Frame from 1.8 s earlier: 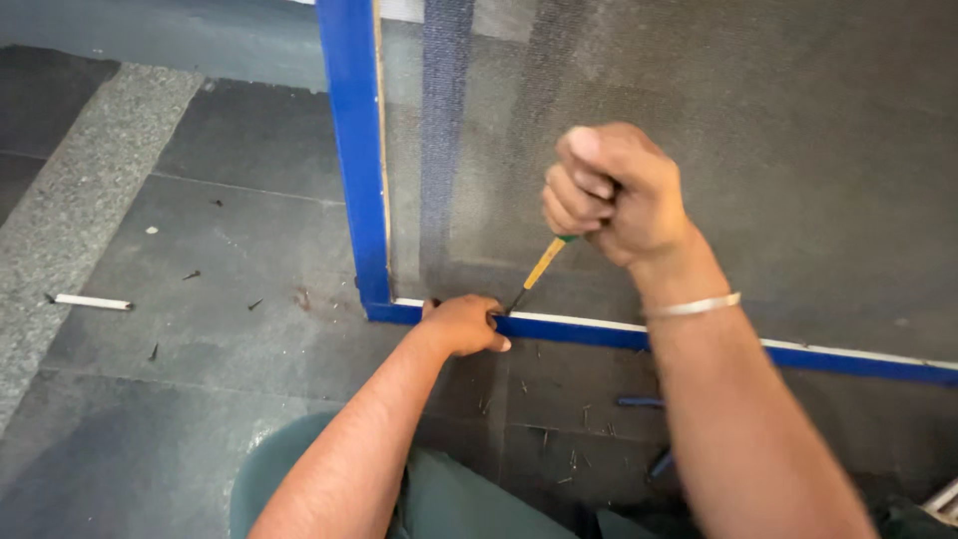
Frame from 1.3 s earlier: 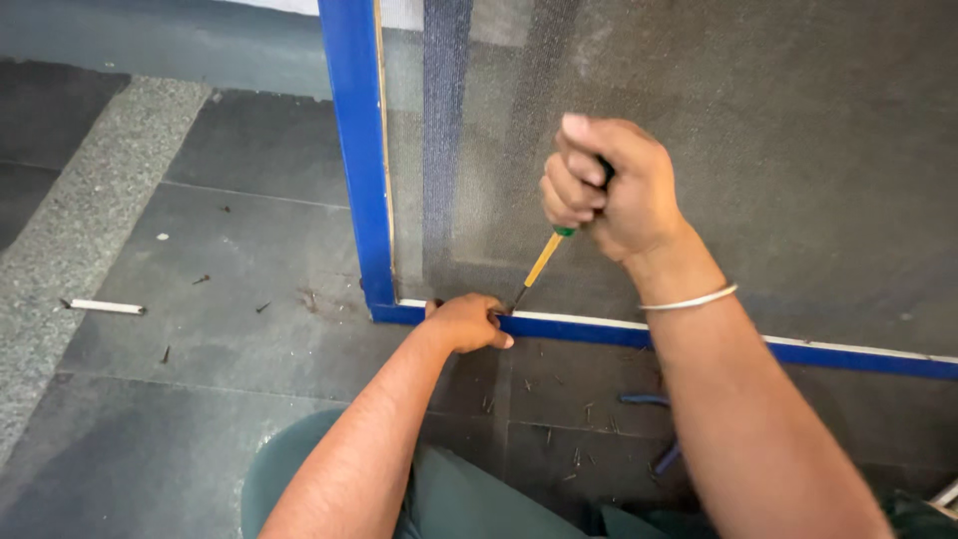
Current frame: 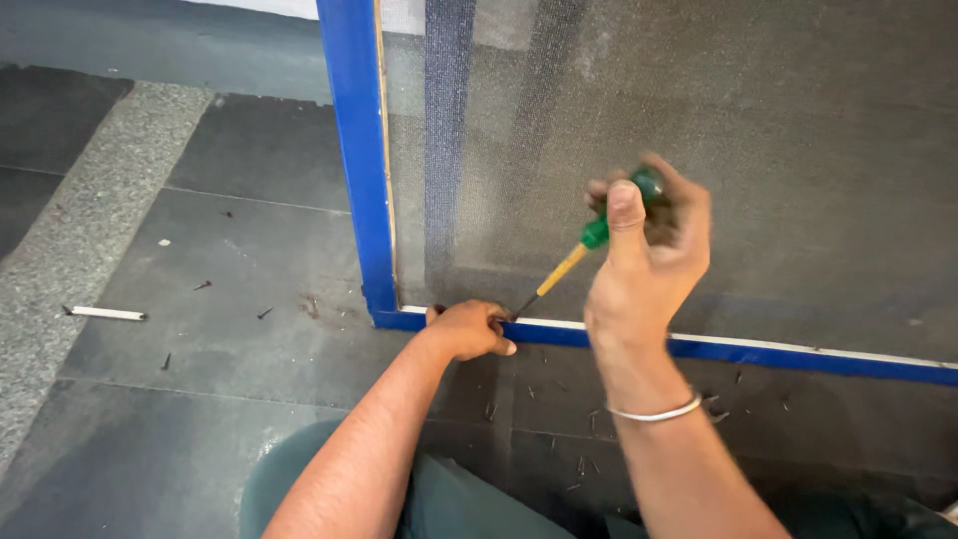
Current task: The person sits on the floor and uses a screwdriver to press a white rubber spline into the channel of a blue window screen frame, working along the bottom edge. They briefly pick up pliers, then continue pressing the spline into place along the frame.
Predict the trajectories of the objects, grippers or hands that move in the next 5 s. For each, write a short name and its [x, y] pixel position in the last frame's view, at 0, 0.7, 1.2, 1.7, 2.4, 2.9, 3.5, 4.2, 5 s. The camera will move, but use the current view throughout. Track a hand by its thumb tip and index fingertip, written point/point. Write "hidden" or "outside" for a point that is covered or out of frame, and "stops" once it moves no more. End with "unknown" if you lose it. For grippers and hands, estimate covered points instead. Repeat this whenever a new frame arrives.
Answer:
screwdriver with green handle and yellow shaft: [576, 255] [576, 253] [576, 247] [572, 258] [612, 269] [617, 276] [664, 280] [582, 297] [537, 307]
left hand: [514, 355]/[510, 322] [513, 353]/[508, 322] [512, 354]/[506, 322] [512, 335]/[505, 320] [514, 319]/[493, 312] [509, 323]/[495, 315] [512, 316]/[497, 310] [399, 310]/[350, 298] [398, 282]/[357, 273]
right hand: [620, 190]/[640, 171] [607, 194]/[657, 171] [611, 191]/[657, 151] [589, 206]/[614, 158] [619, 229]/[625, 168] [627, 248]/[648, 199] [754, 273]/[718, 252] [662, 323]/[661, 306] [612, 331]/[602, 316]

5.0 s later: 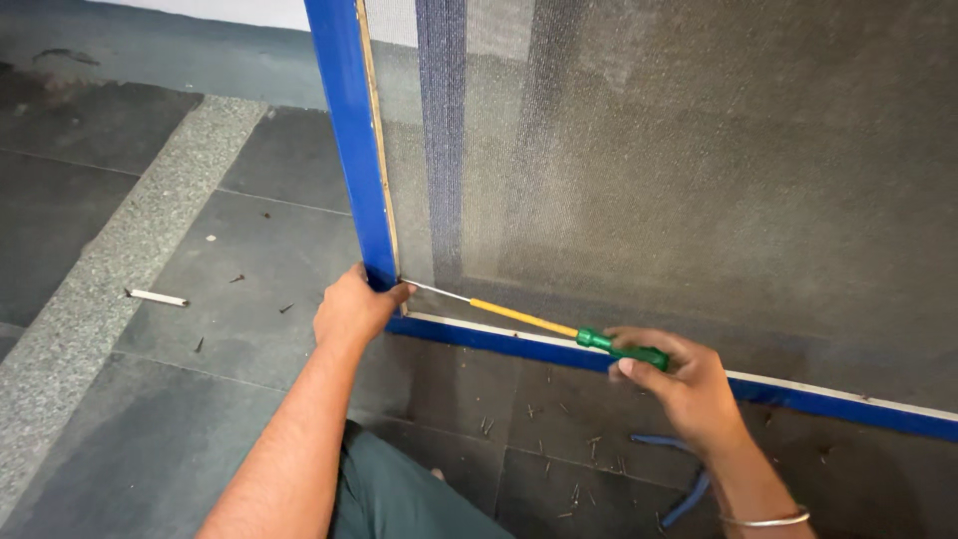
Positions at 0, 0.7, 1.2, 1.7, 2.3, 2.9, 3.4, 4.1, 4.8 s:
screwdriver with green handle and yellow shaft: [546, 325] [531, 324] [745, 394] [558, 362] [518, 355] [565, 453] [571, 430] [576, 427] [637, 435]
blue-handled pliers: [689, 464] [689, 464] [689, 464] [687, 468] [692, 469] [683, 435] [650, 493] [649, 486] [711, 496]
left hand: [412, 290]/[376, 279] [406, 286]/[372, 280] [432, 280]/[364, 234] [568, 373]/[568, 364] [513, 321]/[534, 306] [586, 450]/[593, 454] [587, 434]/[598, 429] [593, 431]/[614, 415] [632, 456]/[659, 422]
right hand: [623, 357]/[615, 340] [603, 364]/[585, 335] [837, 433]/[822, 408] [680, 444]/[704, 421] [678, 452]/[712, 432] [667, 468]/[695, 452] [641, 488]/[661, 452] [636, 475]/[648, 461] [742, 414]/[703, 408]

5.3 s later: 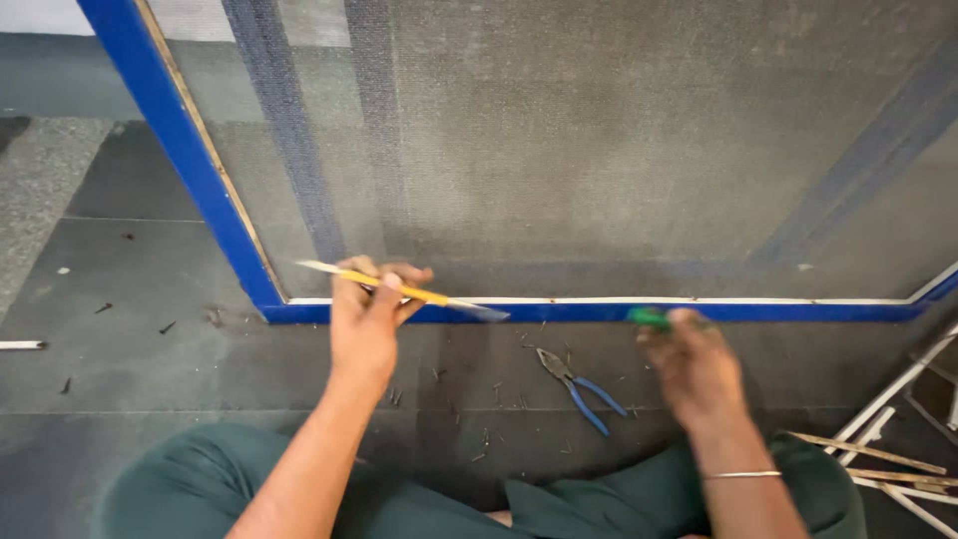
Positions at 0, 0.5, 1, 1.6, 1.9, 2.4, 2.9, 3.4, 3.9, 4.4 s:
screwdriver with green handle and yellow shaft: [412, 292] [456, 305] [470, 321] [514, 338] [516, 295] [536, 279] [538, 287] [530, 291] [495, 238] [499, 235]
left hand: [397, 280]/[384, 270] [387, 286]/[375, 286] [404, 296]/[397, 297] [456, 327]/[482, 345] [460, 327]/[467, 336] [447, 311]/[450, 317] [445, 308]/[448, 313] [445, 304]/[448, 306] [510, 261]/[504, 246] [520, 250]/[516, 247]
right hand: [683, 312]/[676, 315] [606, 318]/[609, 316] [588, 330]/[579, 328] [573, 322]/[582, 318] [565, 265]/[579, 260] [590, 242]/[610, 227] [578, 275]/[586, 240] [571, 268]/[582, 243] [481, 246]/[491, 210] [404, 10]/[458, 74]

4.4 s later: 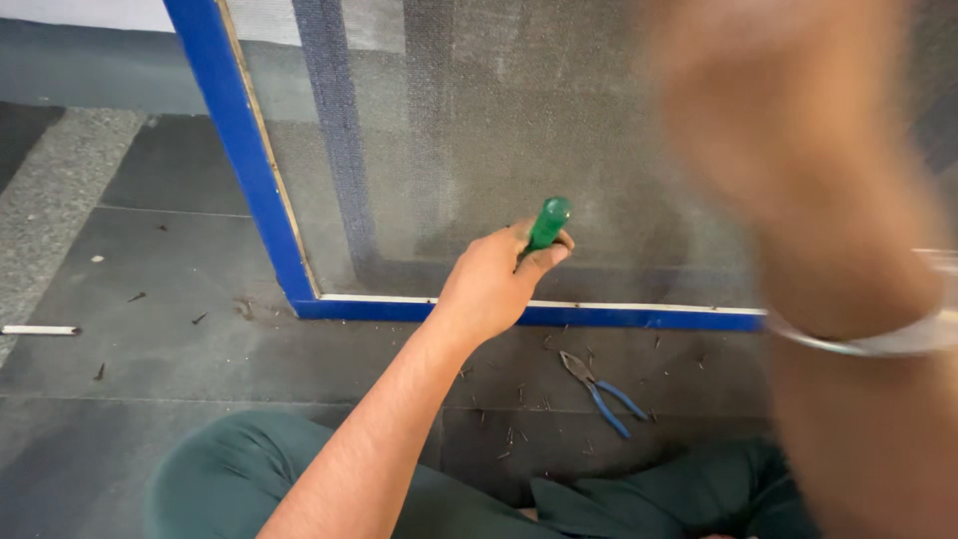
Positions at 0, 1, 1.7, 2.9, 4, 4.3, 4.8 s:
screwdriver with green handle and yellow shaft: [539, 240] [524, 230] [529, 284] [598, 345] [569, 356] [580, 331] [570, 338]
left hand: [561, 254]/[553, 252] [552, 234]/[553, 226] [480, 319]/[479, 283] [468, 307]/[461, 299] [328, 291]/[261, 277] [326, 292]/[260, 277] [344, 295]/[268, 290]
right hand: [498, 26]/[530, 85] [445, 98]/[482, 99] [499, 221]/[524, 230] [655, 391]/[629, 353] [624, 395]/[607, 360] [639, 362]/[616, 335] [612, 367]/[600, 341]

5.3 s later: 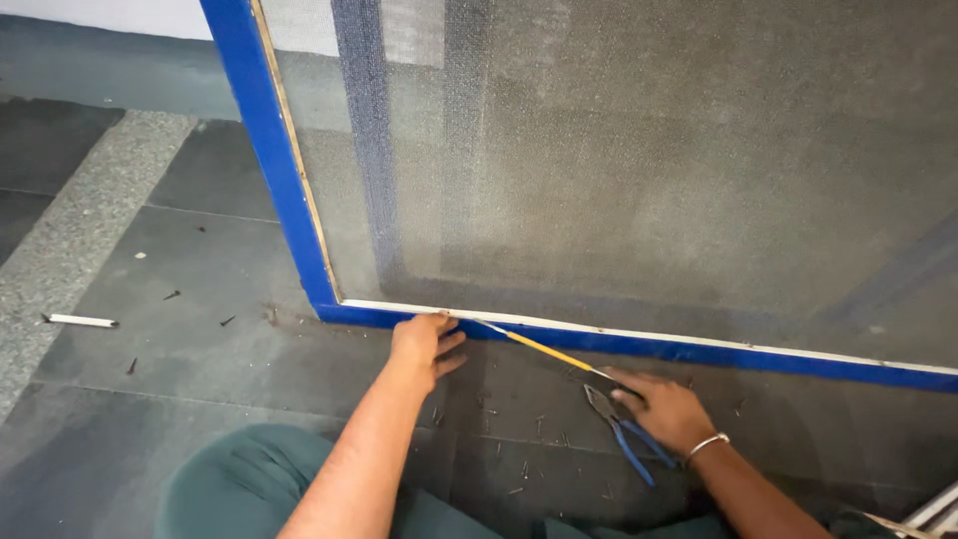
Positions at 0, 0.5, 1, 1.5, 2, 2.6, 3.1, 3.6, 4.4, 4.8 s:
screwdriver with green handle and yellow shaft: [572, 361] [592, 345] [555, 326] [530, 382] [532, 386] [554, 350] [560, 341] [489, 319] [476, 330] [461, 353]
left hand: [445, 307]/[452, 306] [440, 310]/[444, 309] [451, 311]/[453, 319] [460, 312]/[463, 305] [456, 294]/[460, 292] [444, 288]/[451, 287] [346, 285]/[284, 260] [358, 298]/[295, 263] [350, 294]/[304, 262] [374, 286]/[316, 285]
right hand: [612, 394]/[601, 366] [648, 379]/[638, 357] [602, 364]/[618, 360] [552, 448]/[550, 429] [555, 455]/[547, 442] [594, 400]/[589, 364] [604, 378]/[585, 345] [549, 351]/[529, 320] [511, 368]/[498, 333] [492, 410]/[490, 373]

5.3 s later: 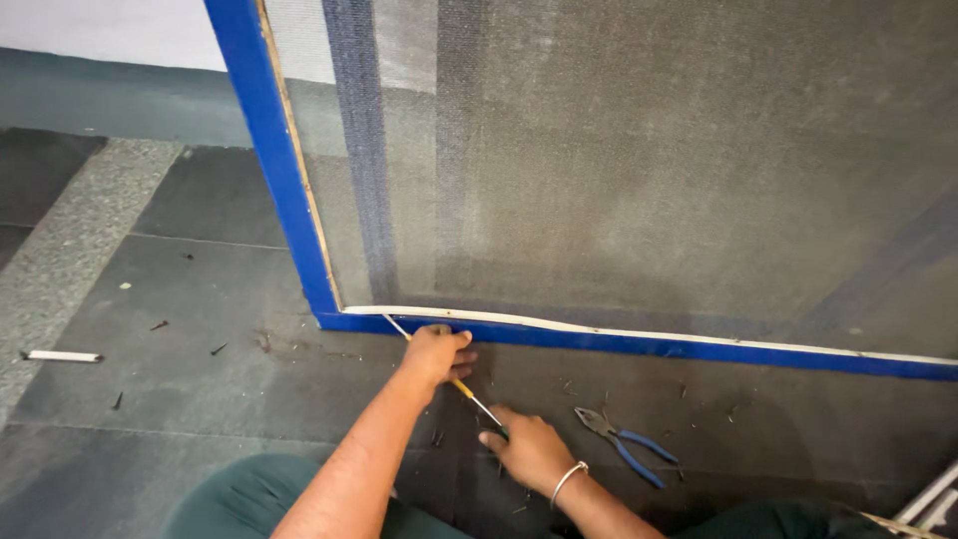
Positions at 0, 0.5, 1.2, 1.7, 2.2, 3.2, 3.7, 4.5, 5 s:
screwdriver with green handle and yellow shaft: [461, 388] [459, 386] [531, 432] [468, 416] [472, 391] [438, 344] [433, 341] [526, 390] [543, 350]
left hand: [467, 325]/[463, 327] [447, 310]/[455, 310] [440, 308]/[455, 311] [438, 308]/[457, 316] [439, 304]/[458, 314] [369, 324]/[355, 344] [336, 301]/[327, 318] [435, 310]/[440, 338] [438, 276]/[461, 310]
right hand: [483, 436]/[488, 409] [485, 435]/[498, 430] [508, 468]/[495, 477] [452, 418]/[435, 430] [457, 385]/[436, 399] [468, 351]/[465, 361] [648, 362]/[652, 345] [639, 366]/[646, 343] [551, 405]/[565, 355]

